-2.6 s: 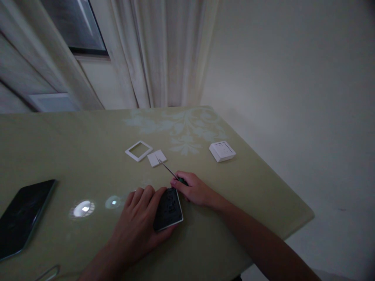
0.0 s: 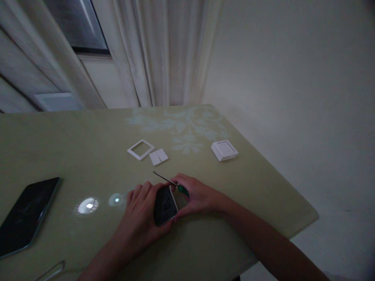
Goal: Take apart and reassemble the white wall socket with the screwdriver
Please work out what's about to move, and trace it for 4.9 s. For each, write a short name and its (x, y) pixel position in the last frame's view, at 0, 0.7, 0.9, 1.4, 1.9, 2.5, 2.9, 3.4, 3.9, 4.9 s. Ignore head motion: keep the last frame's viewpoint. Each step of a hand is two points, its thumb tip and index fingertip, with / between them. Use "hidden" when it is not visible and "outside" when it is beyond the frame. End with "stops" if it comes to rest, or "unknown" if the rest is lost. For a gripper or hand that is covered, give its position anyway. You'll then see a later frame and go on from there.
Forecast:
green-handled screwdriver: (177, 186) (178, 185) (183, 179) (180, 206) (182, 202) (186, 183) (183, 195) (180, 199) (180, 198) (181, 193)
left hand: (170, 212)/(167, 188) (165, 210)/(162, 183) (138, 188)/(142, 183) (156, 210)/(156, 193) (167, 220)/(162, 188) (164, 213)/(169, 186) stops
right hand: (173, 225)/(167, 190) (173, 224)/(167, 187) (168, 202)/(169, 183) (160, 224)/(161, 212) (165, 209)/(164, 206) (170, 190)/(169, 188) (171, 199)/(165, 198) (170, 201)/(166, 200) (172, 200)/(168, 200) (171, 196)/(170, 195)

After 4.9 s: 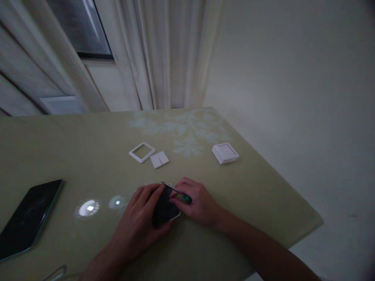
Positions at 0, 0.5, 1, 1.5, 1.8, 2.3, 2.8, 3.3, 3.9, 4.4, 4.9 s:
green-handled screwdriver: (182, 196) (188, 182) (189, 181) (177, 161) (175, 152) (166, 162) (164, 165) (165, 169) (160, 172) (160, 173) (156, 178)
white switch box with dark inner plate: (164, 206) (164, 205) (160, 199) stops
left hand: (164, 214)/(168, 187) (166, 213)/(168, 187) (162, 207)/(168, 190) (164, 205)/(163, 179) (163, 206)/(162, 181) (163, 207)/(163, 182) stops
right hand: (172, 199)/(171, 198) (183, 186)/(175, 178) (186, 173)/(179, 171) (169, 171)/(164, 153) (156, 165)/(162, 169) (152, 174)/(163, 180) (153, 176)/(161, 181) (157, 183)/(148, 156) (158, 187)/(145, 151) (157, 180)/(144, 161) (155, 178)/(135, 159)

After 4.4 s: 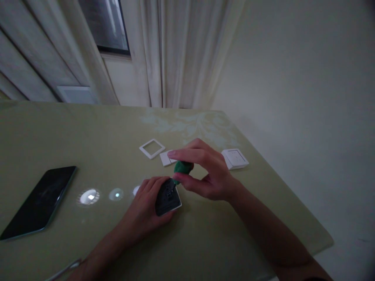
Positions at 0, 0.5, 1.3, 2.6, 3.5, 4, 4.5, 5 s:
right hand: (177, 178)/(168, 158) (177, 175)/(160, 155) (177, 178)/(159, 158) (179, 176)/(160, 152) (177, 181)/(162, 160) (177, 182)/(159, 162) (178, 178)/(163, 161) (175, 189)/(163, 169)

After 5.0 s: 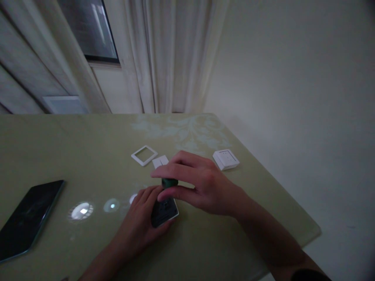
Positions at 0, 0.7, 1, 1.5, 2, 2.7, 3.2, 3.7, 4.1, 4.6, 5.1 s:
green-handled screwdriver: (169, 184) (171, 182) (182, 178) (195, 160) (196, 166) (194, 168) stops
white switch box with dark inner plate: (163, 208) (163, 207) (162, 207) (177, 217) (177, 217) (177, 217) (178, 218) (178, 218) (178, 213) (178, 212) (179, 209)
white rectangular rocker button: (164, 160) (164, 160) (164, 160) (164, 160) (169, 163) (175, 214) (173, 215) (173, 216) (175, 211) stops
left hand: (166, 214)/(168, 191) (168, 213)/(169, 189) (161, 219)/(161, 184) (168, 202)/(170, 180) (165, 167)/(165, 162) (165, 222)/(170, 206) (163, 228)/(169, 212) (164, 228)/(171, 216) (165, 223)/(178, 212) (168, 226)/(179, 208) (175, 216)/(178, 204)
right hand: (163, 195)/(150, 176) (164, 192)/(160, 176) (172, 180)/(178, 161) (200, 155)/(200, 160) (197, 165)/(189, 163) (194, 168)/(187, 169) (194, 169)/(187, 171) (194, 170)/(188, 172) stops

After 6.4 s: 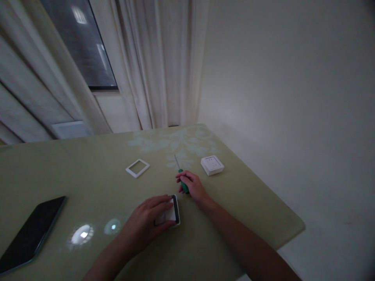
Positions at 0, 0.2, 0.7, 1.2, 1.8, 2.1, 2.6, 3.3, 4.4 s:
green-handled screwdriver: (182, 176) (182, 176) (181, 176) (180, 176) (179, 176) (181, 177) (177, 178) (169, 188) (170, 190)
white switch box with dark inner plate: (165, 212) (165, 212) (165, 213) (164, 214) (165, 209) (166, 198) (165, 202) (158, 216) (158, 214)
white square cover frame: (138, 168) (138, 168) (138, 168) (138, 168) (138, 168) (138, 168) (138, 169) (152, 195) (158, 213)
white rectangular rocker button: (160, 215) (160, 215) hidden hidden hidden hidden (161, 201) (154, 215) (152, 213)
white rectangular rocker button: (170, 212) (170, 211) (169, 212) (169, 213) (170, 207) (171, 197) (169, 197) (162, 211) (162, 210)
left hand: (170, 219)/(174, 205) (171, 219)/(174, 205) (169, 221)/(174, 210) (161, 222)/(174, 210) (167, 222)/(173, 206) (172, 206)/(173, 192) (150, 174)/(153, 174) (146, 211)/(145, 212) (152, 230)/(156, 199)
right hand: (178, 176)/(177, 178) (179, 176)/(177, 178) (179, 176)/(176, 178) (178, 174)/(176, 179) (178, 173)/(174, 180) (177, 174)/(175, 180) (169, 192)/(170, 184) (161, 208)/(160, 191) (167, 235)/(161, 193)

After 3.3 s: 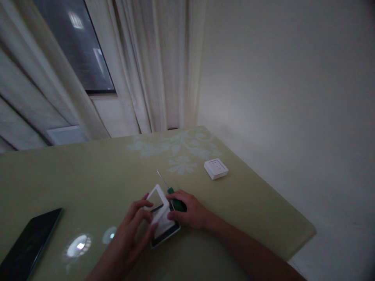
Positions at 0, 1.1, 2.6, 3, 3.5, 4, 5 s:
green-handled screwdriver: (173, 195) (174, 197) (220, 159) (231, 159) (198, 171) (176, 192) (174, 194)
white switch box with dark inner plate: (163, 226) (163, 224) (186, 194) (200, 174) stops
white square cover frame: (156, 203) (162, 222) (187, 192) (200, 173) stops
white rectangular rocker button: (159, 226) (157, 224) (183, 194) (198, 174) stops
white rectangular rocker button: (168, 220) (167, 219) (190, 190) (204, 171) stops
left hand: (150, 221)/(149, 222) (157, 241)/(160, 208) (185, 204)/(175, 184) (200, 182)/(189, 163) (183, 195)/(173, 178) (161, 206)/(160, 204) (162, 215)/(163, 220)
right hand: (166, 217)/(164, 198) (173, 246)/(165, 200) (231, 159)/(217, 152) (225, 159)/(229, 156) (192, 185)/(191, 175) (172, 206)/(166, 199) (173, 198)/(166, 190)

